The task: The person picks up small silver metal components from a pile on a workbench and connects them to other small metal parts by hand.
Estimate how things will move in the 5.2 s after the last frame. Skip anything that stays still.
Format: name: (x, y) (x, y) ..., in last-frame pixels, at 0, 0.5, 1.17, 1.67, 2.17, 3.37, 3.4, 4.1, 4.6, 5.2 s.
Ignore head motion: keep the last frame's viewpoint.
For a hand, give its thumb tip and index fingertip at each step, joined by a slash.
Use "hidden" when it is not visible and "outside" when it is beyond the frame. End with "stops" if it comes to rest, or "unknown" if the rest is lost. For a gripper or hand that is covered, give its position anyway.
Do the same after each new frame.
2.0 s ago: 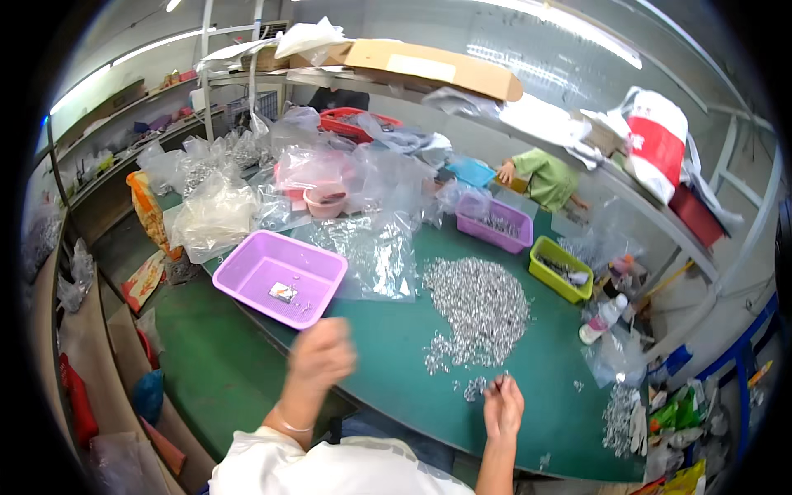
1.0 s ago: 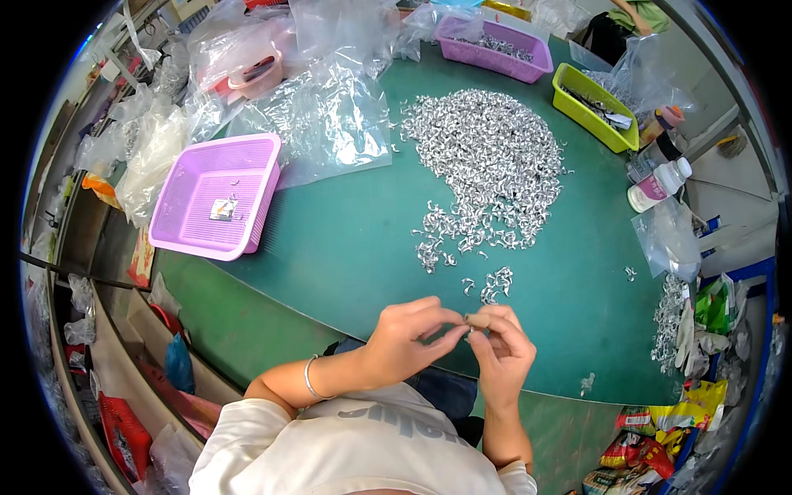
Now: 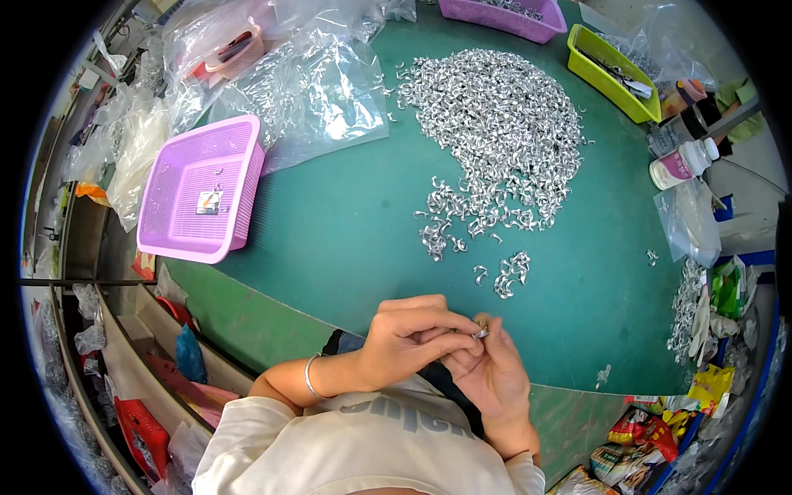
bunch of small silver metal parts: hidden hidden hidden (438, 334) (434, 332) (441, 353) (440, 354) (431, 360) (415, 358) (402, 354)
small curved silver metal piece: (481, 333) (481, 338) (483, 346) (509, 340) (502, 345) (474, 357) (474, 357) (459, 353) (458, 354) (448, 360)
left hand: (466, 341)/(473, 324) (465, 343)/(472, 329) (463, 348)/(472, 331) (442, 323)/(475, 296) (444, 333)/(479, 301) (440, 359)/(478, 331) (440, 359)/(478, 331) (434, 366)/(476, 329) (446, 376)/(467, 340) (440, 372)/(439, 355)
right hand: (496, 319)/(477, 330) (497, 319)/(471, 334) (503, 341)/(484, 344) (527, 337)/(506, 342) (512, 348)/(508, 344) (480, 352)/(481, 346) (480, 352)/(480, 345) (458, 355)/(470, 345) (468, 350)/(457, 344) (457, 353)/(442, 351)

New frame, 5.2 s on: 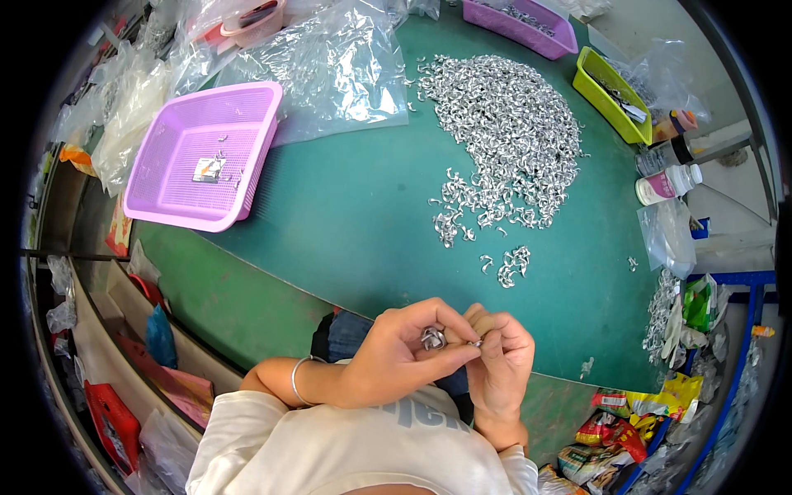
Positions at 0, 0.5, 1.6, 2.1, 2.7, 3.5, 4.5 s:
bunch of small silver metal parts: (432, 338) (440, 319) (434, 309) (422, 285) (427, 319) hidden hidden
small curved silver metal piece: (476, 343) (490, 329) (468, 318) (471, 315) (469, 327) (461, 334) (466, 332)
left hand: (469, 355)/(468, 338) (461, 331)/(479, 306) (456, 325)/(469, 295) (434, 300)/(439, 276) (452, 338)/(458, 320) (448, 345)/(446, 335) (452, 347)/(461, 314)
right hand: (486, 336)/(468, 336) (496, 320)/(489, 321) (472, 322)/(476, 306) (477, 312)/(475, 300) (481, 321)/(487, 306) (450, 349)/(472, 329) (452, 331)/(465, 329)

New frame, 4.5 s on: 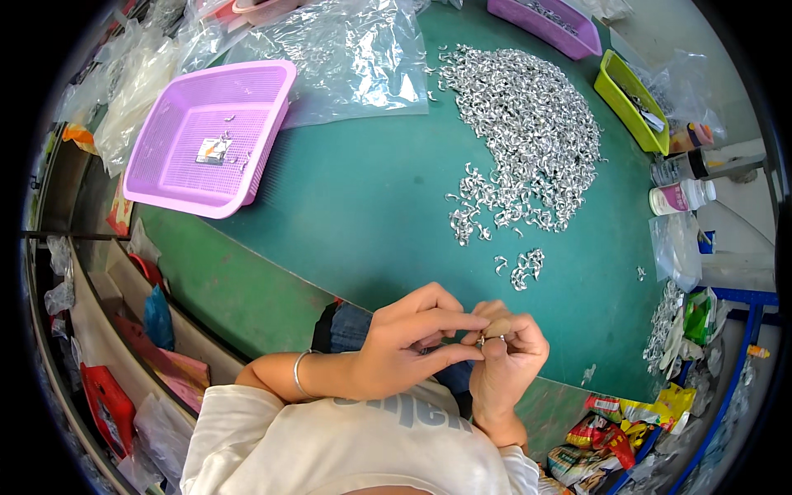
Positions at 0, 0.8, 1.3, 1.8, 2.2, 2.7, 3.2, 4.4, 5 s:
bunch of small silver metal parts: hidden (436, 316) (432, 317) (431, 317) (442, 321) (449, 329) (451, 328) (433, 322) hidden
small curved silver metal piece: (483, 339) (485, 333) (485, 334) (483, 335) (505, 326) (520, 323) (507, 331) (473, 342) (324, 205)
left hand: (467, 353)/(481, 322) (469, 335)/(473, 325) (469, 338)/(478, 327) (466, 337)/(474, 329) (442, 330)/(469, 265) (450, 321)/(484, 278) (450, 324)/(482, 295) (455, 341)/(462, 336) (308, 216)/(323, 198)
right hand: (468, 337)/(482, 336) (471, 339)/(491, 328) (474, 337)/(490, 328) (473, 344)/(486, 332) (504, 332)/(515, 324) (520, 333)/(530, 322) (503, 338)/(513, 326) (465, 350)/(482, 335) (530, 306)/(541, 292)

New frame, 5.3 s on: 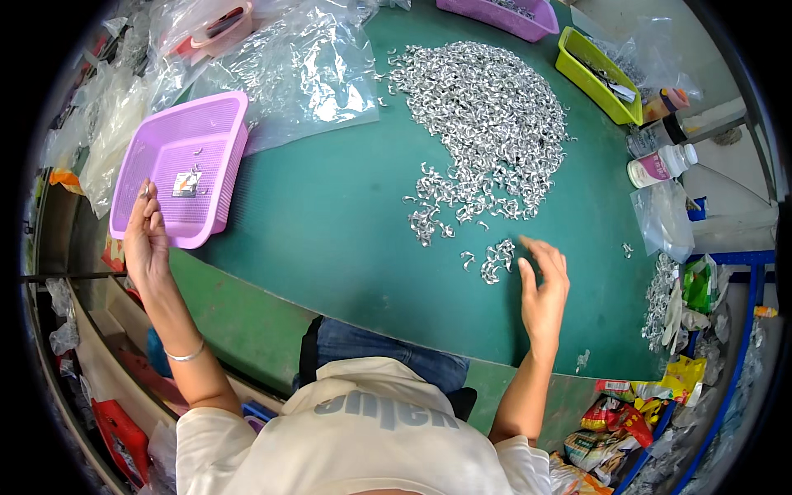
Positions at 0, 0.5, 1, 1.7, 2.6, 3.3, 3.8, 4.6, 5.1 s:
bunch of small silver metal parts: hidden hidden (420, 286) hidden (427, 296) (429, 302) (429, 307) (436, 304) (414, 279)
small curved silver metal piece: hidden hidden (464, 288) (466, 306) (467, 299) (474, 310) (474, 315) hidden hidden
left hand: (139, 198)/(145, 182) (145, 178)/(154, 161) (453, 298)/(461, 277) (457, 307)/(469, 293) (453, 301)/(466, 293) (458, 319)/(469, 303) (459, 326)/(467, 309) (442, 306)/(456, 301) (439, 281)/(444, 278)
right hand: (524, 262)/(528, 240) (494, 239)/(499, 225) (464, 298)/(462, 288) (458, 317)/(470, 304) (462, 310)/(477, 296) (472, 316)/(480, 303) (473, 317)/(479, 307) (508, 286)/(510, 281) (479, 255)/(484, 251)

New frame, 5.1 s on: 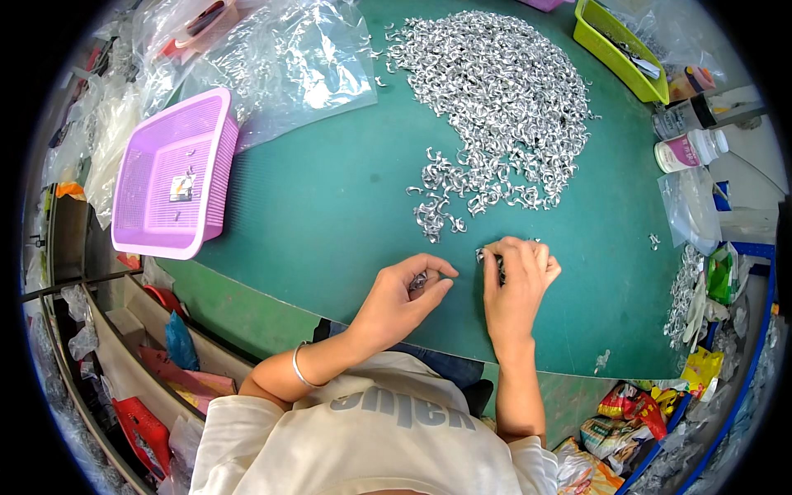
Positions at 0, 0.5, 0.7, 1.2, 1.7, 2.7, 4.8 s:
bunch of small silver metal parts: (418, 281) (421, 288) (422, 291) (426, 301) (423, 318) hidden (489, 288)
small curved silver metal piece: (480, 255) (488, 261) (489, 280) (476, 318) (479, 334) hidden hidden
left hand: (445, 283)/(451, 279) (455, 289)/(460, 268) (464, 298)/(470, 272) (464, 315)/(469, 306) (461, 340)/(469, 325) (459, 291)/(464, 279) (518, 295)/(523, 282)
right hand: (491, 253)/(495, 249) (495, 266)/(502, 256) (485, 288)/(495, 279) (469, 323)/(485, 314) (471, 331)/(487, 321) (520, 265)/(525, 248) (529, 302)/(543, 289)

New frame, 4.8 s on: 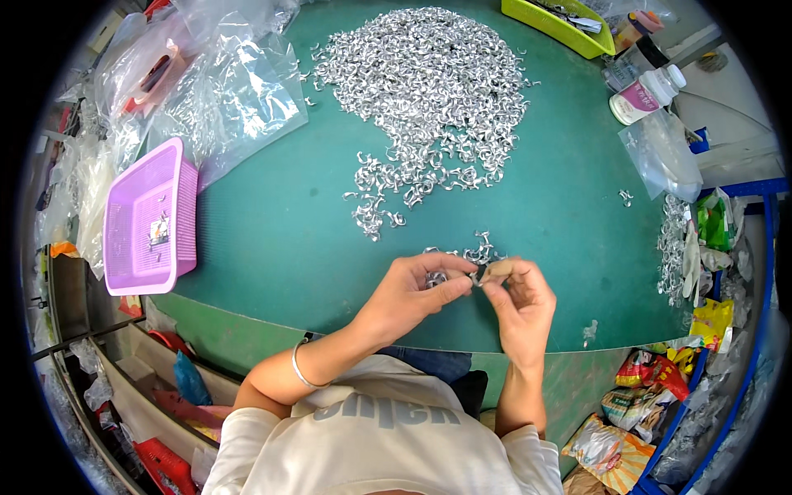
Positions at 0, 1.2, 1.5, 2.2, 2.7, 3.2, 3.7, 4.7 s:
bunch of small silver metal parts: (436, 278) (414, 313) (408, 305) (398, 290) (430, 296) (428, 312) (367, 284) (412, 295)
small curved silver metal piece: (476, 278) (457, 327) (456, 327) (436, 286) hidden hidden hidden hidden
small curved silver metal piece: hidden (497, 259) (497, 259) (497, 259) (469, 297) (469, 324) (412, 287) hidden
left hand: (466, 280)/(472, 266) (448, 326)/(455, 313) unknown
right hand: (482, 285)/(492, 269) (451, 337)/(469, 320) (450, 338)/(468, 322) (510, 274)/(514, 257) (485, 301)/(487, 291) (465, 328)/(482, 312) (491, 308)/(501, 296) (466, 309)/(473, 299)

